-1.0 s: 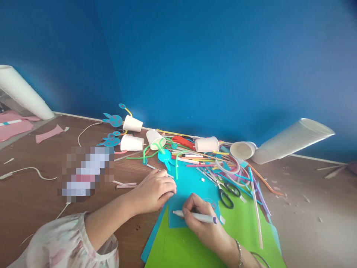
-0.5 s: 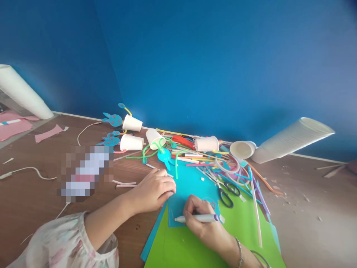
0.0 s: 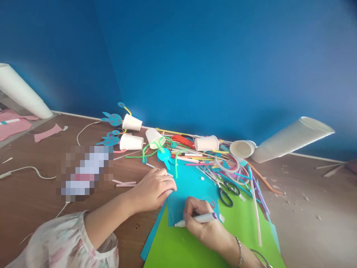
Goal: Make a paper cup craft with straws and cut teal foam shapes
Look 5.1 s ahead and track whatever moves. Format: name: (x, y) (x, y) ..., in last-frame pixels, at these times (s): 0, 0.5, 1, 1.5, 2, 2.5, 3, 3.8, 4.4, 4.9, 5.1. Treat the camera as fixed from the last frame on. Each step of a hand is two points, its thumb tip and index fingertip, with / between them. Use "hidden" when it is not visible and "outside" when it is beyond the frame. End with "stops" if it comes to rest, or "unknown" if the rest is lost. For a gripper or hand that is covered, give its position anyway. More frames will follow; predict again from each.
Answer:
white marker with purple end: (196, 220) (216, 194) (211, 194) (230, 186) (235, 189) (205, 202) (199, 210) (197, 209) (197, 206) stops
left hand: (172, 190)/(175, 193) (167, 185)/(179, 184) (165, 184)/(177, 183) (171, 189)/(178, 188) (174, 194)/(180, 190) (173, 192)/(179, 191) (172, 191)/(179, 191) (172, 191)/(178, 191) (169, 190)/(179, 191) stops
right hand: (186, 215)/(191, 222) (212, 179)/(214, 195) (204, 181)/(208, 193) (221, 174)/(227, 187) (228, 174)/(234, 188) (194, 193)/(200, 203) (185, 204)/(193, 210) (184, 203)/(192, 209) (184, 198)/(192, 206) stops

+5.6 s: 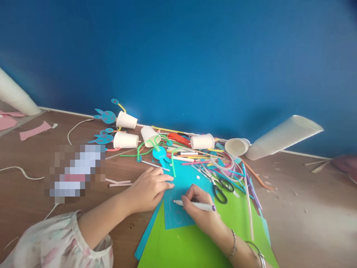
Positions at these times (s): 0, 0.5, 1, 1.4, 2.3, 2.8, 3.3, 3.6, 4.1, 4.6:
white marker with purple end: (195, 205) (196, 206) (195, 208) (194, 207) (194, 208) (193, 205) (194, 207) (194, 209) (192, 221) (191, 220)
right hand: (182, 197)/(189, 204) (183, 199)/(190, 206) (184, 202)/(190, 209) (183, 202)/(189, 208) (182, 202)/(189, 209) (181, 198)/(188, 205) (183, 200)/(190, 208) (183, 202)/(190, 209) (179, 216)/(188, 222) (177, 216)/(186, 221)

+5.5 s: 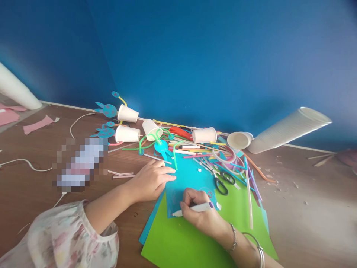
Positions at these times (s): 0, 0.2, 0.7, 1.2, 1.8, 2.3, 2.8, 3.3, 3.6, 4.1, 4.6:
white marker with purple end: (192, 209) (193, 210) (192, 209) (192, 207) (191, 207) (197, 199) stops
right hand: (181, 204)/(190, 210) (181, 205)/(189, 211) (180, 203)/(187, 209) (181, 202)/(188, 209) (180, 202)/(188, 209) (184, 191)/(192, 199) (183, 193)/(191, 201) (183, 193)/(190, 201) (184, 189)/(190, 197) (185, 193)/(191, 201) (183, 190)/(190, 198)

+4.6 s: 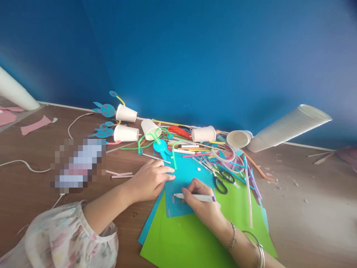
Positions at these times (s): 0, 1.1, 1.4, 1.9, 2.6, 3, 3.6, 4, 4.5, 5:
white marker with purple end: (195, 197) (191, 208) (191, 210) (191, 207) (193, 205) (190, 205) (189, 208) (189, 210) (190, 203) (190, 203)
right hand: (182, 189)/(189, 198) (179, 202)/(187, 209) (179, 205)/(188, 212) (178, 201)/(187, 208) (179, 200)/(187, 207) (177, 198)/(185, 205) (177, 203)/(186, 210) (178, 206)/(187, 212) (178, 196)/(185, 204) (177, 195)/(184, 203)

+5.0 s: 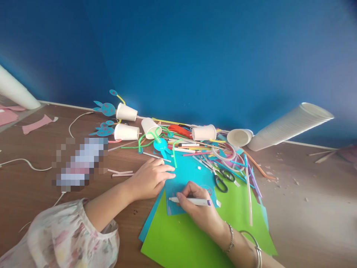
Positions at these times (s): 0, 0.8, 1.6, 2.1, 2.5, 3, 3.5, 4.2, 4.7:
white marker with purple end: (190, 201) (205, 184) (212, 173) (226, 167) (210, 175) (202, 184) (163, 156) (166, 159) (169, 161)
left hand: (164, 178)/(175, 179) (169, 174)/(180, 166) (202, 171)/(212, 144) (221, 168)/(216, 148) (210, 169)/(201, 147) (202, 171)/(194, 149) (161, 155)/(157, 160) (164, 161)/(165, 158) (178, 153)/(182, 141)
right hand: (177, 193)/(185, 201) (199, 173)/(206, 188) (196, 168)/(204, 180) (212, 160)/(219, 174) (199, 168)/(204, 183) (194, 178)/(185, 186) (205, 157)/(199, 163) (186, 147)/(183, 147) (192, 149)/(189, 149)

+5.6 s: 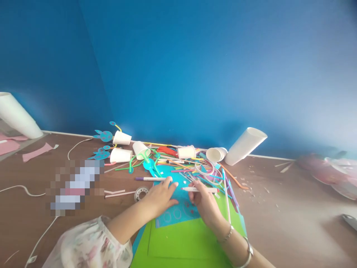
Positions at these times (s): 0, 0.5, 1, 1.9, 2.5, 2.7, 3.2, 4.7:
white marker with red end: (200, 190) (196, 208) stops
right hand: (197, 178)/(190, 187) (180, 202)/(190, 211) (180, 204)/(188, 211) (181, 206)/(189, 212) stops

